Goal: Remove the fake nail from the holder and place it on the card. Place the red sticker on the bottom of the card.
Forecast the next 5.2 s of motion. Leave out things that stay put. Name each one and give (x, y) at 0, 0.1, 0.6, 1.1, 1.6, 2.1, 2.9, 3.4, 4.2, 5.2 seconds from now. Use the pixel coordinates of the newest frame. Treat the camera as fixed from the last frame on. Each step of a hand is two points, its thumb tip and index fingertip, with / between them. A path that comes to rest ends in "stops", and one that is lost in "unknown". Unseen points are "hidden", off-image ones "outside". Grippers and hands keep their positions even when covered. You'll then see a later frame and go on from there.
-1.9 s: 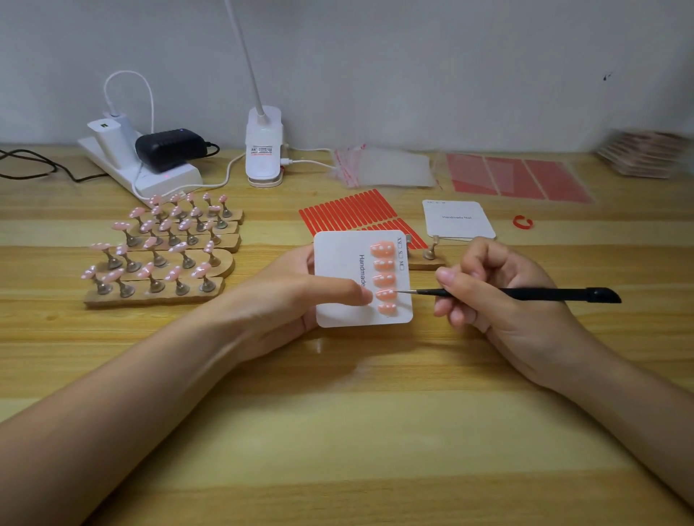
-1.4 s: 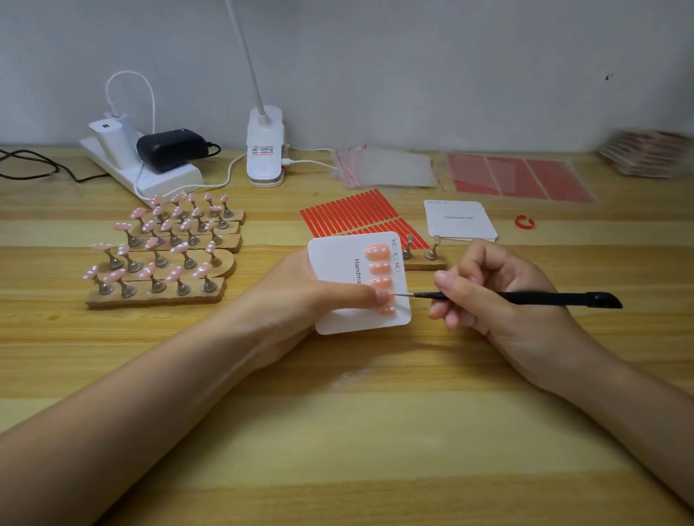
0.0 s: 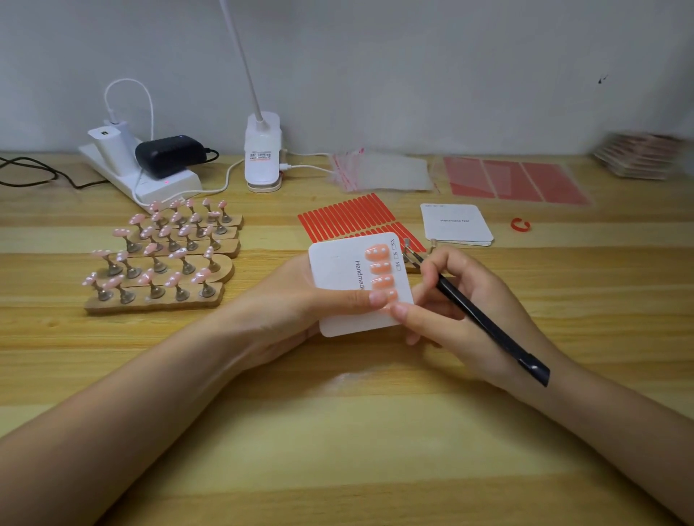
white card with pink fake nails: (361, 284) (364, 283) (371, 287) (377, 271) (401, 314) (405, 323) (399, 317) stops
black tweezers: (477, 316) (482, 314) (484, 309) (511, 297) (505, 299) (482, 301) (505, 270) (475, 275) (668, 244) outside
wooden holder with five bare metal pegs: (412, 267) (412, 267) (412, 267) (412, 267) (412, 267) (412, 267) (412, 267) (395, 263) (589, 226) (594, 244)
left hand: (390, 303)/(406, 269) (389, 307)/(408, 275) (394, 315)/(408, 275) (388, 291)/(396, 269) (365, 273)/(375, 247) (407, 372)/(394, 274) (397, 355)/(384, 280) (397, 352)/(385, 280) (401, 353)/(391, 278) (396, 346)/(394, 278)
right hand: (389, 310)/(423, 291) (397, 309)/(429, 288) (397, 307)/(437, 287) (438, 273)/(465, 262) (433, 266)/(462, 272) (425, 279)/(445, 279) (450, 269)/(481, 245) (423, 273)/(454, 257) (612, 240)/(647, 223) outside

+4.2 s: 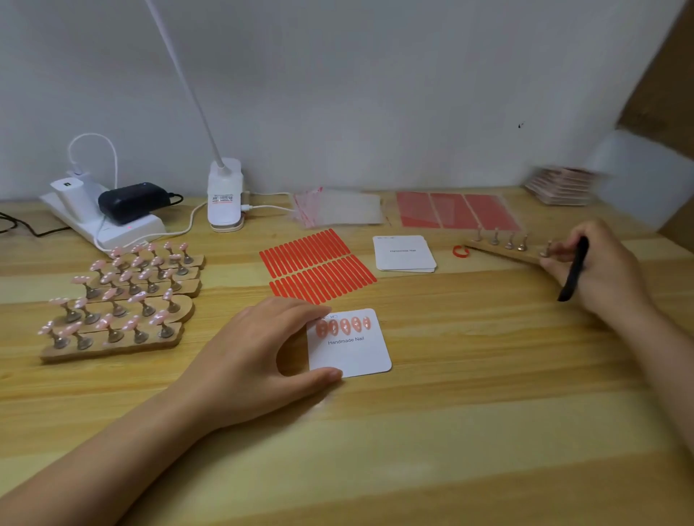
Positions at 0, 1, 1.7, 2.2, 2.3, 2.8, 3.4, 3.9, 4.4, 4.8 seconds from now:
black tweezers: (577, 264) (615, 210) (399, 275) (396, 285) (398, 287) (431, 265) (387, 295) (403, 256) (355, 260) (352, 265)
wooden holder with five bare metal pegs: (512, 252) (520, 266) stops
sheet of red sticker strips: (316, 266) (316, 266) (316, 266) (308, 269) (309, 269) (316, 278) (294, 283) (306, 288) stops
left hand: (343, 378)/(339, 308) (339, 371)/(342, 307) (310, 319)/(311, 297) (291, 306)/(290, 281) (289, 303)/(286, 278) (276, 295)/(282, 266) (296, 296)/(268, 258) (285, 300)/(286, 268) (291, 306)/(291, 261) (292, 307)/(290, 262)
right hand: (535, 261)/(558, 246) (576, 157)/(587, 172) (335, 249)/(332, 262) (352, 244)/(336, 271) (352, 245)/(336, 272) (398, 215)/(370, 244) (339, 264)/(331, 286) (352, 231)/(355, 248) (300, 265)/(320, 262) (299, 274)/(320, 270)

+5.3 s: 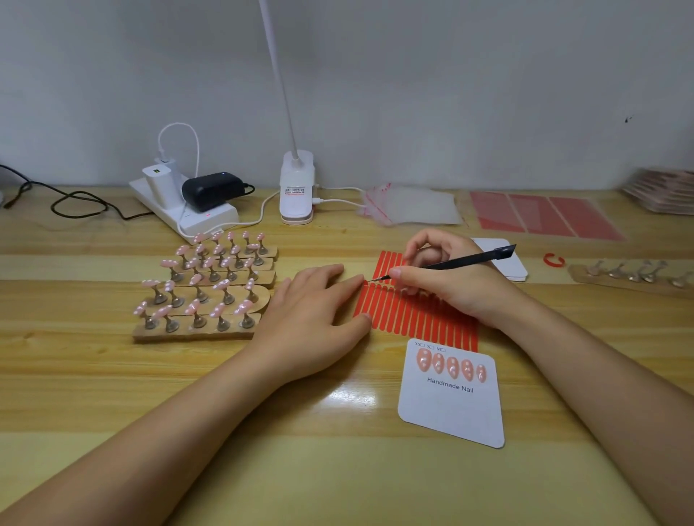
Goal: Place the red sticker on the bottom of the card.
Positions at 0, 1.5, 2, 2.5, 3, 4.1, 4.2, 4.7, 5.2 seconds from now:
white card with pink fake nails: (451, 390) (451, 390) (461, 373) (451, 341) stops
black tweezers: (445, 266) (501, 217) (508, 216) (511, 220) (566, 258) (607, 255) (618, 256) (546, 291) (537, 291)
red sticker strip: hidden (403, 234) (414, 235) (410, 237) (450, 256) (455, 273) (458, 282) (446, 306) (444, 302)
left hand: (370, 307)/(369, 261) (475, 426)/(457, 302) (466, 410)/(468, 309) (441, 367)/(430, 311) (406, 270)/(411, 270) (435, 292)/(427, 311) (435, 297)/(430, 314) (426, 316)/(422, 329) (420, 316)/(419, 329)
right hand: (386, 271)/(403, 260) (439, 207)/(467, 198) (444, 205)/(471, 200) (446, 208)/(474, 202) (487, 232)/(521, 232) (539, 212)/(552, 217) (570, 191)/(529, 220) (462, 289)/(497, 280) (464, 281)/(495, 278)

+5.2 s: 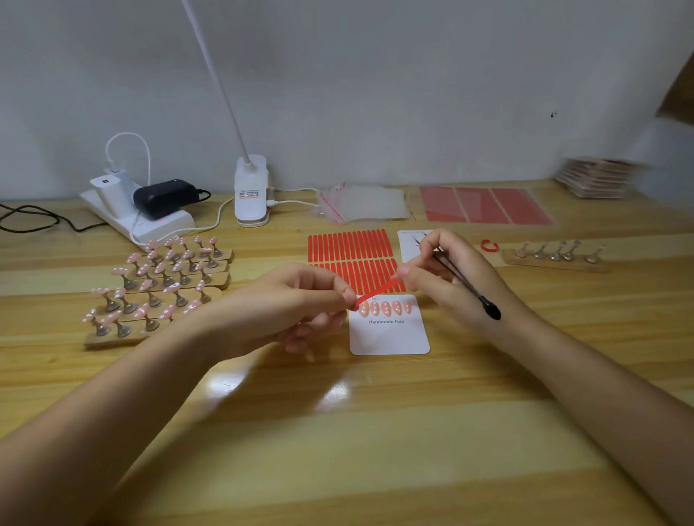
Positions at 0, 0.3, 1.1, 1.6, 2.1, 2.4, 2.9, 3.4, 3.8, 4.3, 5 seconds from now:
black tweezers: (457, 273) (454, 278) (453, 319) (462, 325) (456, 327) (453, 326) (450, 328) (450, 329) (450, 329) (448, 332) (428, 346)
red sticker strip: (376, 289) (375, 295) (380, 319) (388, 327) (386, 330) (387, 332) (385, 334) (385, 335) stops
left hand: (355, 303)/(352, 314) (355, 306)/(351, 319) (354, 325)/(346, 333) (362, 325)/(351, 339) (361, 334)/(343, 333) (362, 341)/(343, 336) (358, 334)/(347, 332) (364, 335)/(334, 341) (360, 348)/(369, 332) (363, 354)/(360, 353) (358, 356)/(353, 362)
right hand: (397, 269)/(420, 265) (391, 277)/(416, 265) (400, 309)/(418, 301) (410, 316)/(427, 307) (413, 320)/(425, 309) (410, 321)/(421, 311) (405, 325)/(421, 312) (404, 326)/(420, 313) (407, 326)/(421, 313) (408, 323)/(419, 316) (415, 330)/(404, 323)

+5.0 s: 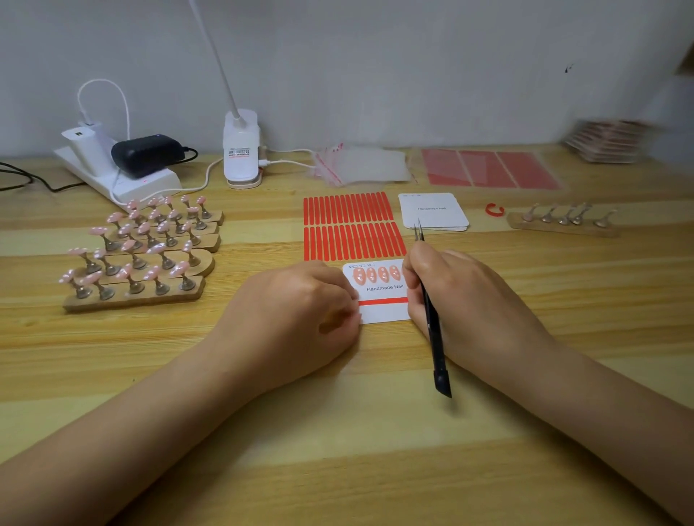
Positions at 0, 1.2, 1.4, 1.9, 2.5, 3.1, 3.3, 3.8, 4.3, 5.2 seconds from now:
white card with pink fake nails: (383, 292) (385, 291) (384, 296) (381, 304) (383, 293) (378, 282) (388, 285) (407, 260) (394, 234) (392, 233)
black tweezers: (432, 309) (451, 291) (463, 288) (435, 311) (437, 300) (473, 264) (474, 273) (494, 256) (484, 262) (456, 303)
red sticker strip: (383, 302) (388, 301) (385, 307) (374, 313) (376, 307) (374, 300) (384, 304) (405, 279) (392, 252) (391, 249)
left hand: (358, 319)/(353, 326) (372, 317)/(371, 324) (363, 322)/(356, 328) (362, 329)/(349, 334) (380, 297)/(360, 220) (381, 264)/(380, 253) (386, 266)/(387, 254) (392, 273)/(408, 268) (376, 264)/(392, 255) (374, 265)/(398, 260)
right hand: (417, 293)/(407, 285) (397, 294)/(428, 273) (419, 288)/(438, 273) (371, 334)/(407, 289) (377, 313)/(406, 282) (395, 260)/(441, 234) (395, 262)/(434, 249) (422, 233)/(459, 224) (411, 250)/(445, 237) (388, 279)/(383, 260)

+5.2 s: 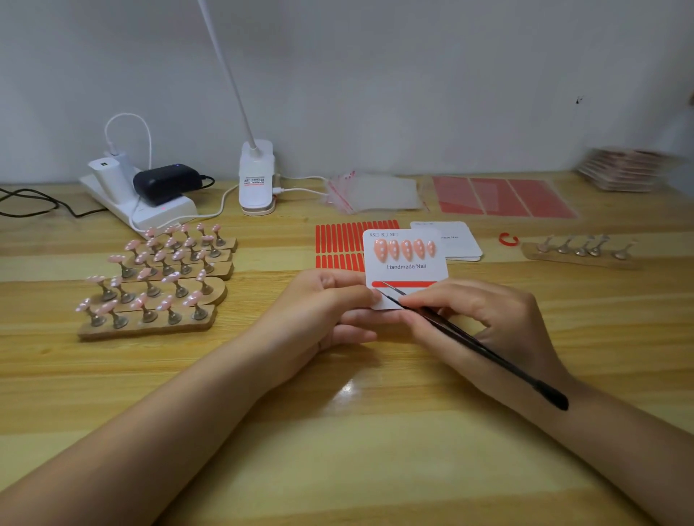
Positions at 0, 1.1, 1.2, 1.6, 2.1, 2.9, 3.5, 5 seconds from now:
black tweezers: (473, 343) (469, 349) (470, 348) (475, 347) (463, 354) (469, 357) (463, 355) (512, 321)
red sticker strip: (404, 284) (405, 288) (405, 289) (399, 289) (399, 289) (400, 290) (399, 291) (419, 271)
left hand: (387, 299)/(412, 297) (385, 303)/(409, 302) (385, 302)/(411, 304) (386, 301)/(402, 297) (386, 301)/(408, 305) (386, 300)/(407, 299) (387, 301)/(408, 298) (379, 294)/(395, 280)
right hand: (402, 315)/(396, 295) (404, 314)/(401, 311) (402, 311)/(402, 308) (413, 301)/(410, 300) (401, 314)/(402, 308) (408, 304)/(408, 311) (405, 313)/(405, 309) (451, 280)/(461, 280)

